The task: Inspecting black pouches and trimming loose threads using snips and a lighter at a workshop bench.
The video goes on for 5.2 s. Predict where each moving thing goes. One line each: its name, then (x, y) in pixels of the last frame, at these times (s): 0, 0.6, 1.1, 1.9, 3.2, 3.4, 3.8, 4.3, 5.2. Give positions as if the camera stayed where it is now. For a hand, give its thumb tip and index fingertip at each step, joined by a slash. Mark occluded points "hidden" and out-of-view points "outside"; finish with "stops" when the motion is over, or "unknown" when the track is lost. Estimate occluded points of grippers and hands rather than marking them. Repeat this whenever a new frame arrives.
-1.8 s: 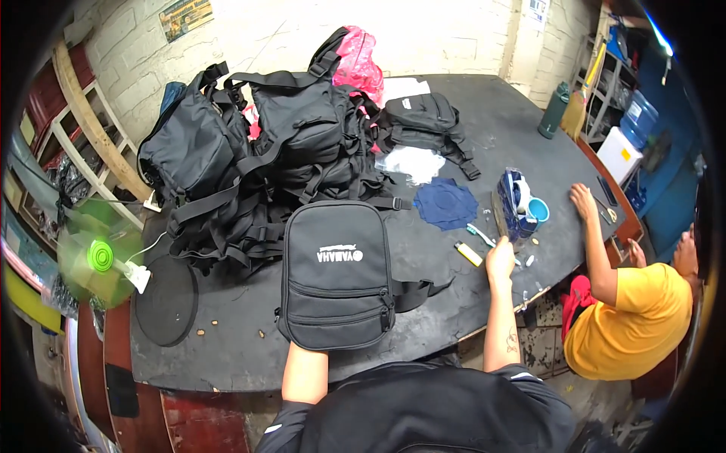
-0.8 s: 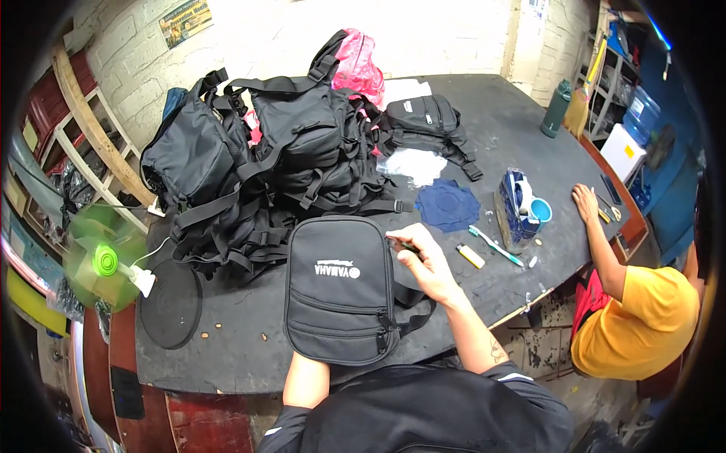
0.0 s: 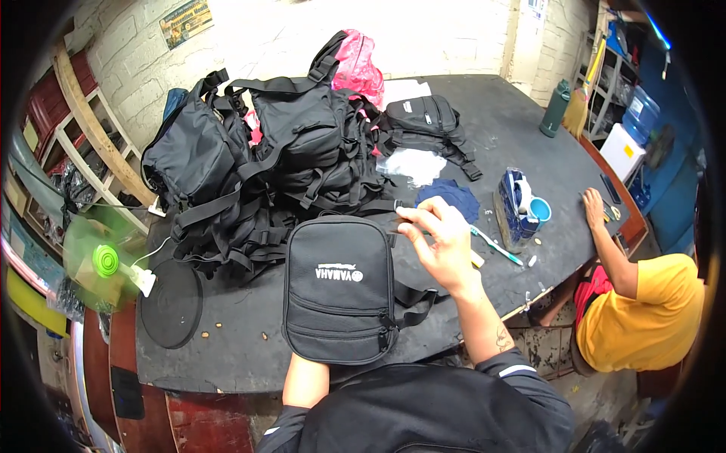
black Yamaha pouch: (338, 290) (339, 292) (338, 291) (353, 282) (340, 298) (339, 299) (337, 300) (333, 302) (340, 319)
green thread snips: (408, 230) (400, 242) (398, 230) (423, 237) (383, 258) (381, 251) (384, 253) (383, 252) (384, 258)
left hand: (391, 263)/(380, 228) (391, 267)/(383, 229) (391, 268)/(380, 228) (385, 282)/(371, 249) (379, 286)/(372, 251) unknown
right hand: (405, 228)/(407, 212) (401, 250)/(403, 236) (402, 234)/(407, 223) (400, 241)/(404, 232) (395, 270)/(387, 241) (393, 264)/(384, 242) (400, 266)/(389, 245) (398, 268)/(388, 245) (392, 263)/(397, 244)

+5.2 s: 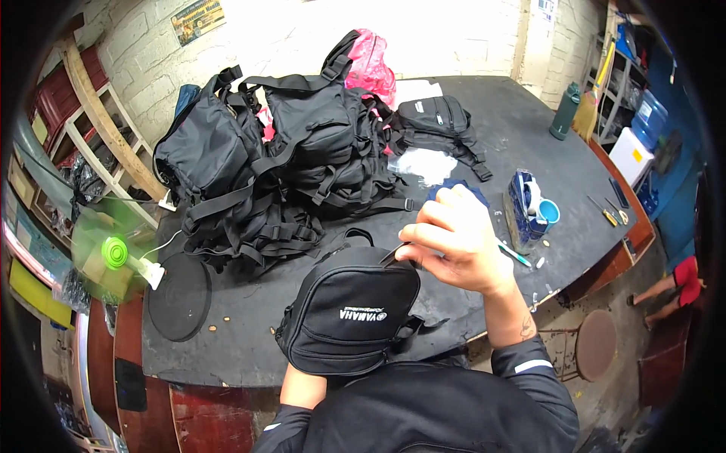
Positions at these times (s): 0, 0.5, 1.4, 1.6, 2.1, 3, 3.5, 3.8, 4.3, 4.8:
black Yamaha pouch: (352, 311) (347, 296) (351, 292) (352, 290) (369, 304) (359, 296) (358, 299) (358, 301) (371, 290) (355, 280)
green thread snips: (397, 253) (439, 230) (434, 207) (435, 225) (465, 205) (427, 241) (418, 238) (417, 239) (428, 219) (445, 229)
left hand: (394, 290)/(395, 273) (386, 273)/(380, 261) (391, 258)/(393, 243) (390, 268)/(394, 251) (405, 264)/(412, 243) (418, 280)/(425, 245) (404, 287)/(409, 250) (413, 273)/(417, 238) (436, 256)/(436, 226) (381, 293)/(376, 263)
right hand: (405, 258)/(411, 238) (415, 260)/(407, 222) (409, 213)/(406, 217) (407, 226)/(405, 215) (444, 201)/(440, 214) (427, 252)/(422, 223) (425, 246)/(422, 222) (426, 245)/(421, 225) (416, 218)/(408, 216) (414, 223)/(401, 215)

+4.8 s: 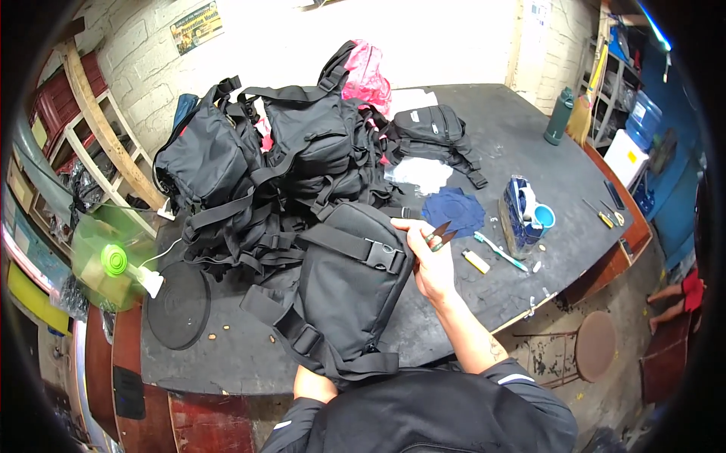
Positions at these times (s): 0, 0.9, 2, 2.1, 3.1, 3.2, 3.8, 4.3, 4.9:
black Yamaha pouch: (352, 289) (341, 276) (375, 247) (373, 247) (373, 258) (373, 258) (385, 264) (381, 265) (357, 265)
green thread snips: (439, 237) hidden hidden hidden (455, 253) (455, 253) (455, 253) (436, 229) (337, 266)
left hand: (377, 301)/(371, 271) (333, 266)/(325, 248) (335, 248)/(354, 233) (331, 245)/(351, 231) (349, 243)/(356, 227) (341, 241)/(353, 228) (344, 246)/(353, 234) (342, 237)/(356, 230) (362, 249)/(372, 235)
right hand: (408, 231)/(395, 224) (439, 210)/(441, 206) (409, 194)/(395, 193) (400, 201)/(390, 201) (382, 218)/(373, 213) (383, 219)/(369, 207) (464, 226)/(463, 221) (457, 224)/(454, 213) (394, 252)/(395, 238)

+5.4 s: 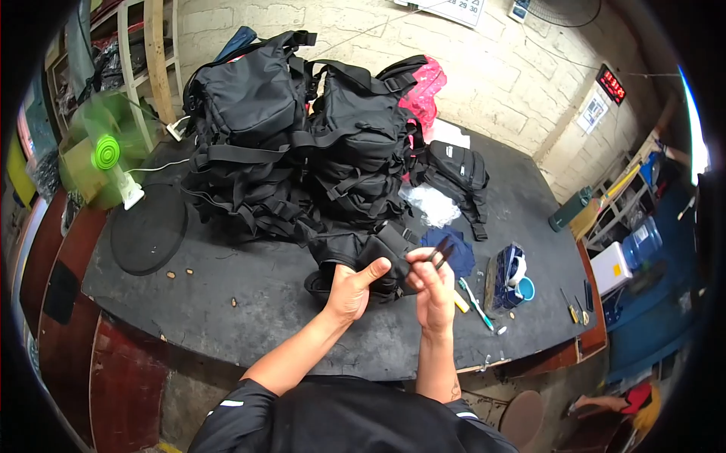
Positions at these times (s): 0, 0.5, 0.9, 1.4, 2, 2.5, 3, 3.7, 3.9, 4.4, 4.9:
black Yamaha pouch: (363, 264) (332, 239) (335, 235) (334, 233) (332, 232) (340, 223) (368, 223) (370, 224) (371, 231) (379, 238) (370, 250)
green thread snips: (439, 254) (440, 294) (450, 304) stops
yellow lighter: (461, 301) (461, 301) (459, 285) (420, 277) (414, 277) (394, 271) (406, 260) (408, 262) (434, 265) (451, 295) (478, 237)
left hand: (386, 260)/(385, 244) (361, 240)/(355, 235) (361, 224)/(366, 217) (357, 213)/(364, 221) (353, 210)/(361, 217) (388, 223)/(372, 229) (385, 220)/(377, 203) (388, 217)/(381, 207) (352, 195)/(381, 207) (303, 197)/(350, 183) (408, 254)/(415, 242)
right hand: (424, 261)/(416, 258) (412, 302)/(425, 300) (446, 289)/(456, 282) (388, 269)/(398, 263) (381, 269)/(393, 263) (361, 262)/(375, 256) (370, 247)/(381, 244) (372, 245)/(382, 243) (420, 238)/(399, 240) (449, 270)/(457, 268) (435, 218)/(436, 222)

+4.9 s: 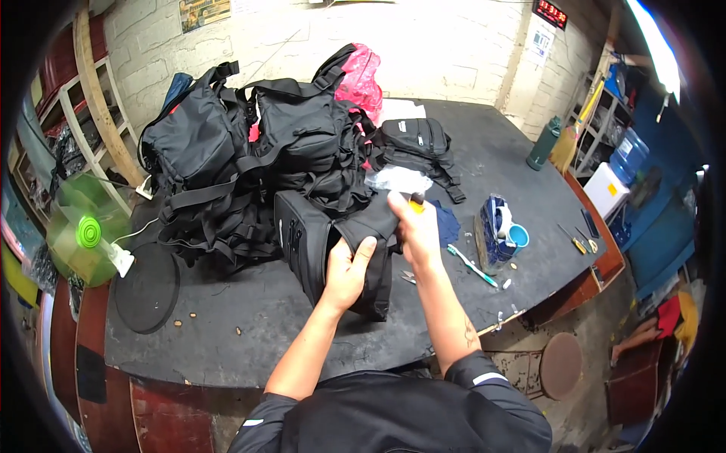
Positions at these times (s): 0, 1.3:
black Yamaha pouch: (337, 247) (367, 264)
left hand: (372, 239)/(378, 226) (326, 192)/(334, 181)
right hand: (391, 196)/(395, 200) (373, 254)/(390, 242)

